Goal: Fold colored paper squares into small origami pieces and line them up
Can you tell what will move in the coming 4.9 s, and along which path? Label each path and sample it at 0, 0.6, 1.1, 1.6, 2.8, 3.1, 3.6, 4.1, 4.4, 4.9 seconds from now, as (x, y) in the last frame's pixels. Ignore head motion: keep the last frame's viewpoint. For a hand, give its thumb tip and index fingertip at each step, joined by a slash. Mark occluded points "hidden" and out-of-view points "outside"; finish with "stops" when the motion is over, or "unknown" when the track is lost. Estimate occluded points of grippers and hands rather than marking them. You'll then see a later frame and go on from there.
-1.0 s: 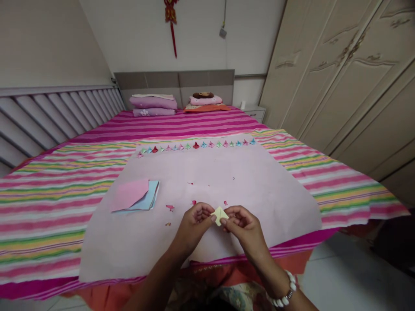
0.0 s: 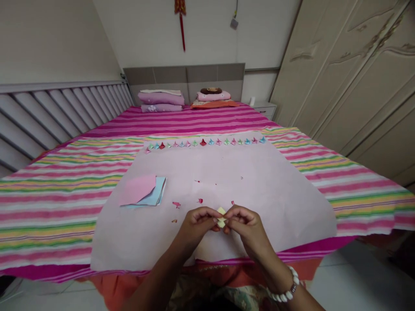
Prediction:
left hand: (222, 219)/(221, 218) (221, 220)/(217, 216) (221, 217)/(219, 216) (216, 210)/(219, 220) (222, 220)/(225, 228) (211, 213)/(213, 213) (216, 213)/(218, 215) (214, 216)/(218, 216) (220, 216)/(219, 217) (218, 214)/(219, 214)
right hand: (224, 220)/(225, 218) (221, 217)/(222, 209) (220, 213)/(221, 215) (219, 214)/(221, 216) (221, 220)/(218, 220) (220, 216)/(222, 219) (219, 219)/(221, 214) (222, 215)/(221, 211) (220, 213)/(220, 207) (219, 216)/(220, 210)

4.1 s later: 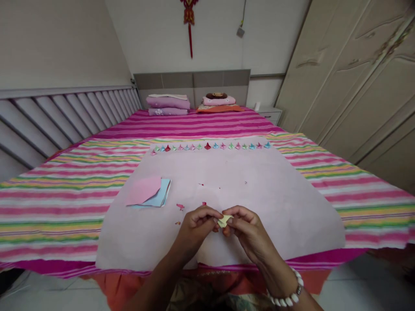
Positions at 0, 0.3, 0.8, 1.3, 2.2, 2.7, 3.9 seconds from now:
yellow origami piece: (224, 220) (225, 218) (222, 216) (221, 221) (221, 210) (215, 202) (212, 198)
left hand: (218, 219)/(222, 219) (224, 220)/(224, 221) (222, 217)/(224, 217) (219, 215)/(223, 220) (214, 214)/(218, 210) (211, 202)/(215, 202) (211, 200)/(212, 198)
right hand: (226, 219)/(225, 214) (224, 216)/(224, 211) (223, 220)/(224, 214) (225, 216)/(225, 218) (225, 208)/(224, 211) (219, 201)/(219, 198) (216, 198)/(215, 200)

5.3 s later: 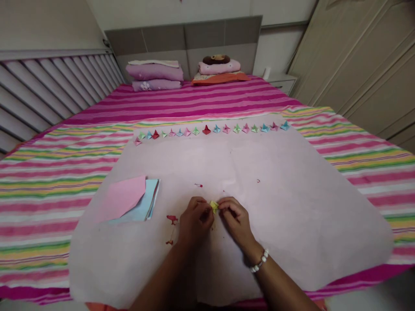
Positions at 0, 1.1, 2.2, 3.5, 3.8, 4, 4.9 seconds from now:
yellow origami piece: (214, 206) (214, 206) (213, 206) (196, 186) (201, 188) (209, 192) (211, 203)
left hand: (209, 210)/(211, 210) (205, 213)/(212, 210) (205, 211)/(212, 208) (190, 194)/(193, 193) (197, 196)/(201, 197) (200, 197)/(207, 198) (199, 201)/(208, 203)
right hand: (224, 208)/(218, 211) (223, 209)/(216, 208) (222, 211)/(216, 213) (226, 206)/(218, 202) (227, 206)/(219, 201) (227, 205)/(220, 200) (220, 207)/(215, 207)

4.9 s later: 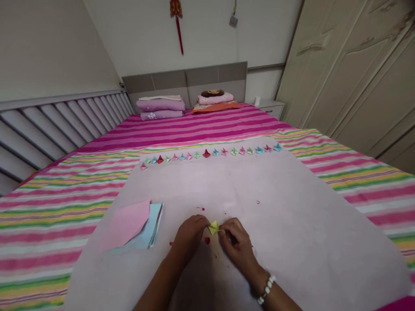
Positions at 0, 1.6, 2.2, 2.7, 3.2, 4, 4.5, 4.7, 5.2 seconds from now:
yellow origami piece: (213, 227) (243, 189) (271, 165) (285, 152) stops
left hand: (202, 225)/(211, 227) (200, 215)/(203, 208) (198, 219)/(201, 212) unknown
right hand: (223, 232)/(218, 231) (254, 195)/(250, 198) unknown

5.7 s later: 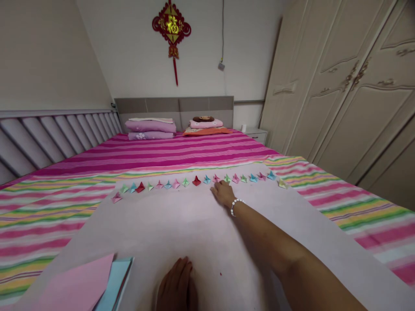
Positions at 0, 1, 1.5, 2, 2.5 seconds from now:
right hand: (212, 187)/(214, 188) (224, 185)/(226, 180) (234, 184)/(234, 185) (232, 185)/(235, 181) (243, 181)/(243, 183)

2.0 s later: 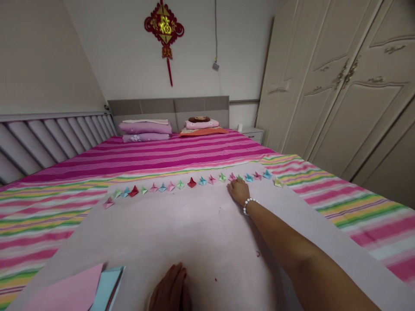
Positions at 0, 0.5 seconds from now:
right hand: (228, 185)/(231, 181) (238, 181)/(239, 183)

